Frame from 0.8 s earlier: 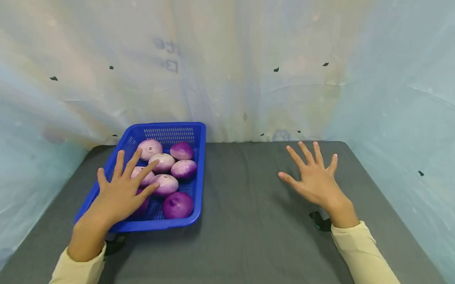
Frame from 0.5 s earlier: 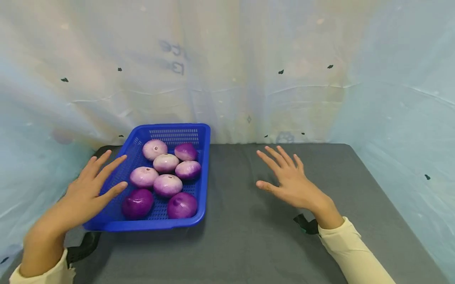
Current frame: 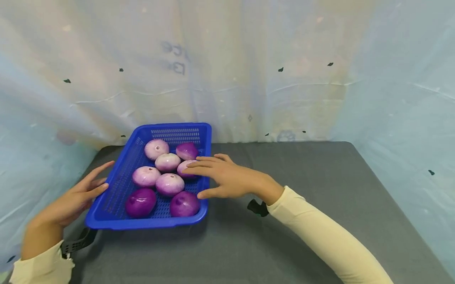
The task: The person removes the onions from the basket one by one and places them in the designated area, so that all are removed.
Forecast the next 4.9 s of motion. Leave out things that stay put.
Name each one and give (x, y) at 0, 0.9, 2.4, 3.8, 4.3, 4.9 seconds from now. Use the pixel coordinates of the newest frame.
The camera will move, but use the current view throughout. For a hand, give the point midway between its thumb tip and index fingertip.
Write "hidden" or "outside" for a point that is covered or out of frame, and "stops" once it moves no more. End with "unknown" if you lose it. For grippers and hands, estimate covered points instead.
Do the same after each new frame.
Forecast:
purple onion: (184, 205) (182, 205) (224, 156) (236, 160) stops
left hand: (105, 173) (107, 176) (107, 176) (106, 182) stops
right hand: (187, 185) (176, 209) (220, 156) (232, 159) stops

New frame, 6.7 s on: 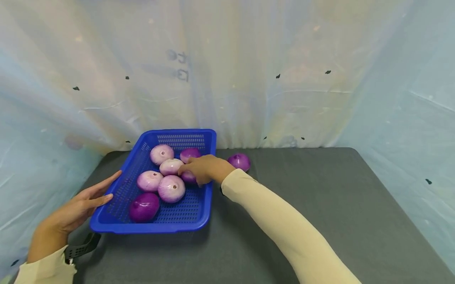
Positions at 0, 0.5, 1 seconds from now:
purple onion with pale underside: (191, 175) (190, 177) (181, 172)
right hand: (186, 180) (183, 179) (176, 173)

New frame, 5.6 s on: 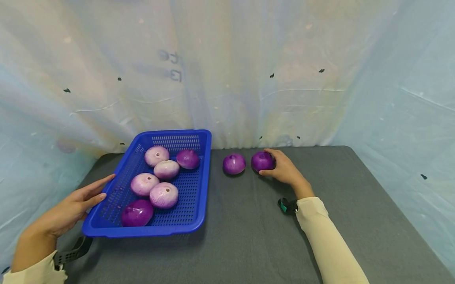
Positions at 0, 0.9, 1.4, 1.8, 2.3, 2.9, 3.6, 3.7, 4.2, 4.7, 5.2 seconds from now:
purple onion with pale underside: (164, 196) (164, 196) (164, 196) (164, 196) (164, 196) (164, 196) (164, 196) (163, 197) (170, 200) stops
right hand: (260, 161) (263, 155) (262, 152) (255, 153) (233, 160) (179, 181) (157, 203) (155, 204) (159, 208) (159, 209) (159, 206)

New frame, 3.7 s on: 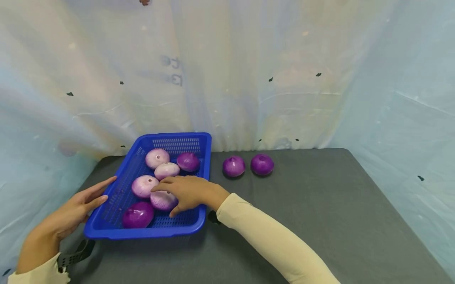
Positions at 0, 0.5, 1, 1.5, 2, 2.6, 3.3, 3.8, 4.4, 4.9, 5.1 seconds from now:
purple onion with pale underside: (164, 199) (170, 201) (172, 204) (170, 201) (169, 205) (172, 205) (172, 211) (168, 208) (177, 189) (194, 186) (201, 186)
right hand: (156, 206) (160, 209) (160, 211) (160, 207) (165, 208) (165, 207) (166, 214) (163, 210) (171, 191) (189, 188) (196, 188)

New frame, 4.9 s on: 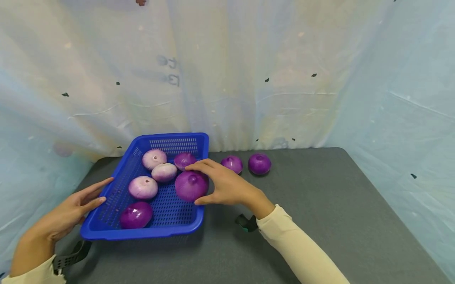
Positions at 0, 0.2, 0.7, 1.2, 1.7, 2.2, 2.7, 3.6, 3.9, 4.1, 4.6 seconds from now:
purple onion with pale underside: (191, 185) (199, 186) (208, 186) (211, 183) (219, 178) (231, 168) (247, 159) (266, 153) (271, 151) (274, 151) (279, 152)
right hand: (187, 188) (194, 188) (204, 187) (207, 185) (215, 179) (229, 169) (244, 160) (263, 153) (269, 152) (272, 151) (275, 152)

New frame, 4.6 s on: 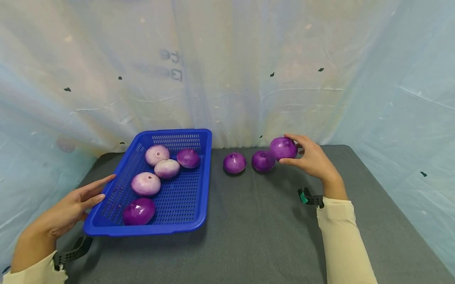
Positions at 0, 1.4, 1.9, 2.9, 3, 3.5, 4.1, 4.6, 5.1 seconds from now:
purple onion with pale underside: (284, 149) (290, 157) (289, 160) stops
right hand: (280, 149) (288, 156) (287, 158) (288, 157) (288, 156) (290, 145) (267, 146) (223, 153) (190, 153)

